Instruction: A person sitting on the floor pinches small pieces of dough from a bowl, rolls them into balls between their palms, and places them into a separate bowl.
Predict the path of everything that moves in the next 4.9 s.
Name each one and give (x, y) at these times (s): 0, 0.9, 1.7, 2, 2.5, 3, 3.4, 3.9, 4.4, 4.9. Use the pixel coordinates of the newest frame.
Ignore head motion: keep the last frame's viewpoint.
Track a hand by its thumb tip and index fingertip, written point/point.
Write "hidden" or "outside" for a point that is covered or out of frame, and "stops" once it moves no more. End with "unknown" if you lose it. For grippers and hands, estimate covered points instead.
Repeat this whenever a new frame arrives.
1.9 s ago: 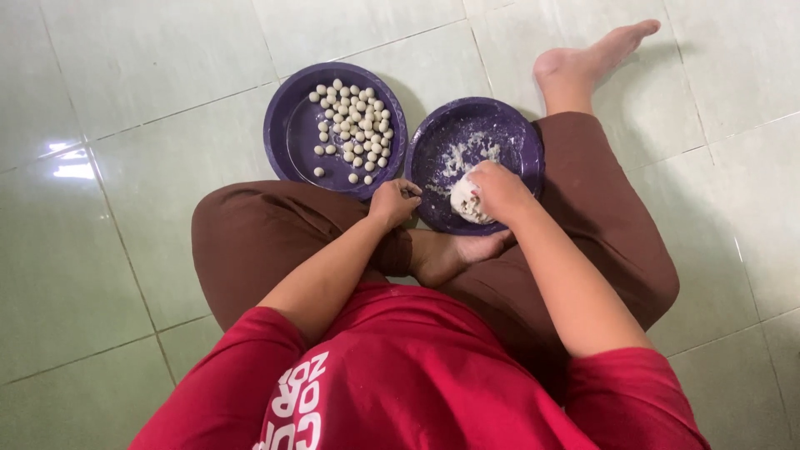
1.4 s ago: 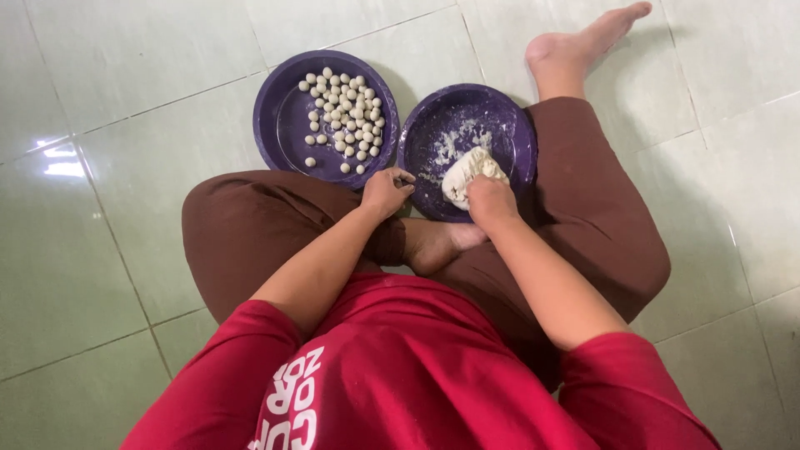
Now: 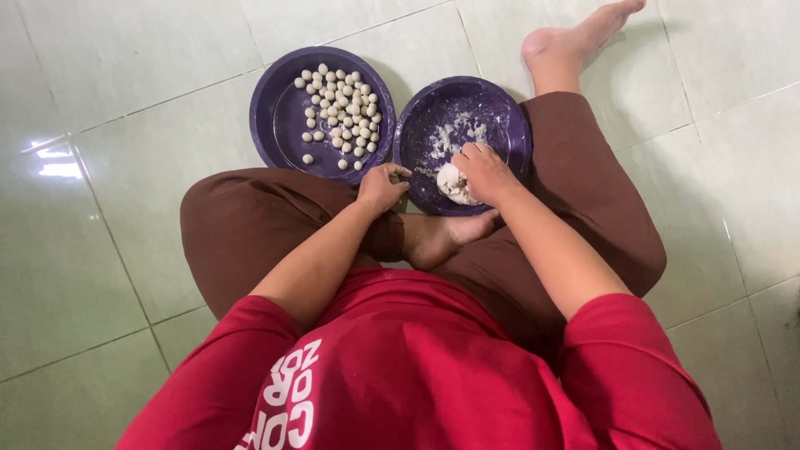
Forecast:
large dough lump: (460, 181) (460, 170) (465, 169) (469, 169) (469, 166) (483, 159) stops
small dough piece: hidden hidden hidden hidden hidden (496, 155) (425, 187) (420, 194) hidden hidden
left hand: (405, 188)/(409, 178) (403, 191)/(407, 181) (405, 184)/(405, 177) (404, 186)/(404, 176) (406, 186)/(405, 176) (404, 180)/(403, 176) (383, 129)/(451, 127) (363, 123)/(436, 108) (399, 135)/(425, 104) (389, 135)/(417, 102)
right hand: (469, 175)/(459, 165) (467, 187)/(467, 174) (478, 185)/(472, 177) (485, 181)/(480, 172) (488, 173)/(492, 164) (507, 159)/(502, 147) (424, 192)/(425, 181) (450, 178)/(420, 121) (459, 191)/(420, 129) (456, 201)/(420, 131)

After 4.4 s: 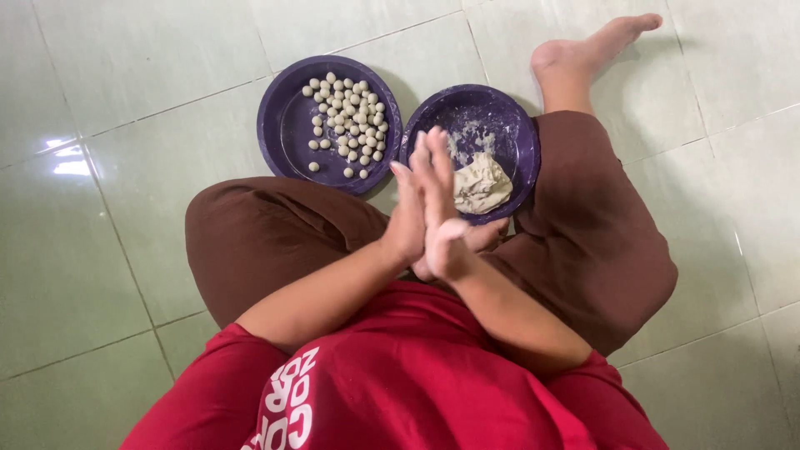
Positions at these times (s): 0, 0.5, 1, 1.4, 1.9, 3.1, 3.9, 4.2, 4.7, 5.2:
left hand: (404, 152)/(431, 119) (393, 151)/(423, 117) (387, 166)/(417, 128) (394, 171)/(422, 133) (387, 167)/(414, 132) (401, 181)/(428, 133) (394, 168)/(422, 126) (402, 173)/(425, 135) (384, 149)/(420, 126) (358, 140)/(380, 138)
right hand: (463, 210)/(425, 146) (460, 218)/(426, 146) (471, 193)/(442, 130) (467, 196)/(441, 135) (462, 199)/(448, 136) (468, 189)/(446, 137) (439, 163)/(450, 127) (453, 205)/(437, 154) (446, 212)/(418, 147) (452, 178)/(465, 144)

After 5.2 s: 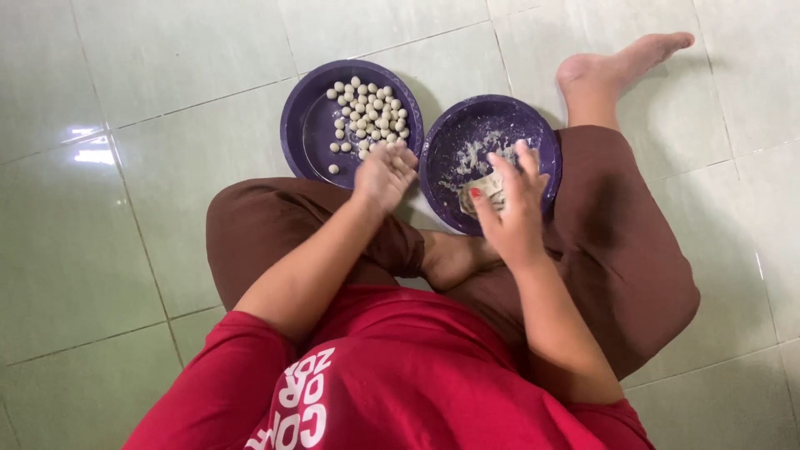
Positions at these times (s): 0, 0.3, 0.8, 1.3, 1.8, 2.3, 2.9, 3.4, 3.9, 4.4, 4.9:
large dough lump: (488, 194) (488, 194) (487, 193) (490, 192) (489, 193) (494, 194) (486, 197) (490, 198) (513, 193) stops
left hand: (378, 145)/(400, 144) (355, 132)/(374, 131) (368, 141)/(377, 143) (371, 141)/(379, 145) (380, 145)/(386, 147) (419, 165)/(445, 178) (426, 187)/(436, 182) (426, 183)/(434, 181) (415, 169)/(442, 178) (405, 170)/(435, 178) (443, 200)/(446, 172)
right hand: (472, 189)/(488, 157) (499, 193)/(511, 172) (481, 208)/(487, 182) (484, 201)/(488, 193) (503, 183)/(502, 188) (440, 213)/(438, 207) (485, 204)/(489, 182) (496, 198)/(495, 192) (444, 211)/(434, 205) (427, 226)/(424, 229) (454, 211)/(433, 160)

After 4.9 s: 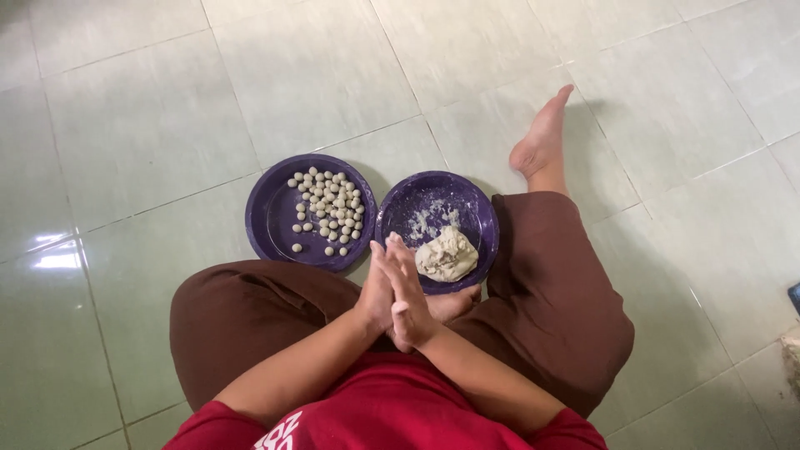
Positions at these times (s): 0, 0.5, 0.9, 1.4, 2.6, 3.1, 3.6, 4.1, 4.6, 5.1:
left hand: (400, 261)/(402, 235) (386, 243)/(401, 217) (385, 246)/(401, 219) (377, 243)/(391, 215) (385, 248)/(393, 211) (395, 259)/(409, 223) (386, 242)/(394, 206) (390, 252)/(410, 211) (385, 243)/(405, 207) (369, 230)/(395, 196)
right hand: (409, 270)/(387, 226) (438, 272)/(412, 218) (432, 275)/(411, 220) (430, 295)/(406, 228) (434, 280)/(408, 219) (443, 280)/(415, 218) (428, 293)/(399, 231) (432, 285)/(402, 224) (437, 289)/(405, 230) (421, 286)/(388, 227)

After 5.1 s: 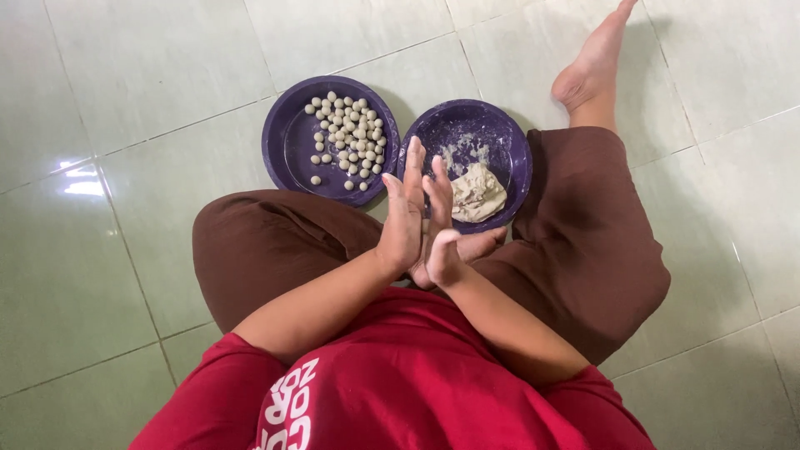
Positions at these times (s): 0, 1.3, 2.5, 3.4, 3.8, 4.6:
left hand: (386, 170)/(416, 134) (329, 146)/(359, 145) (356, 153)/(365, 159) (388, 172)/(419, 181) (398, 178)/(417, 179) (375, 188)/(415, 183)
right hand: (442, 234)/(408, 169) (516, 175)/(501, 157) (480, 199)/(479, 189) (408, 226)/(403, 220) (409, 217)/(408, 200) (406, 246)/(384, 190)

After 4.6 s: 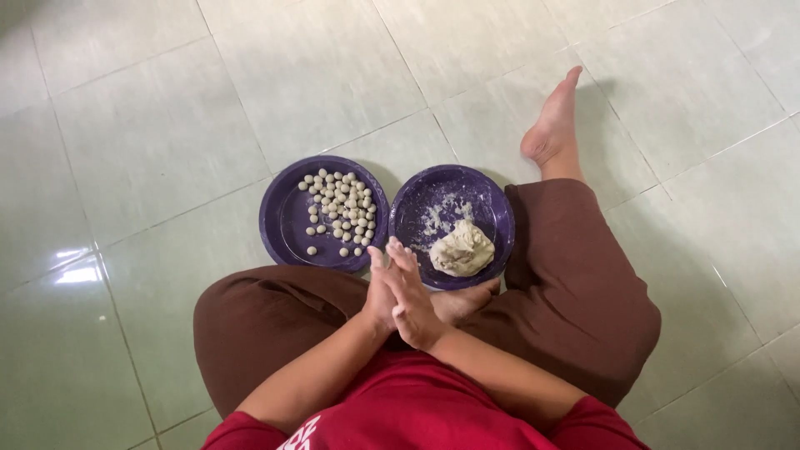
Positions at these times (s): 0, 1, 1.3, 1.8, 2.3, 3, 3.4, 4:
left hand: (366, 251)/(404, 242) (386, 256)/(402, 229) (379, 251)/(395, 227) (402, 257)/(410, 231) (377, 252)/(394, 222) (407, 250)/(409, 228) (394, 244)/(404, 220) (399, 258)/(412, 224)

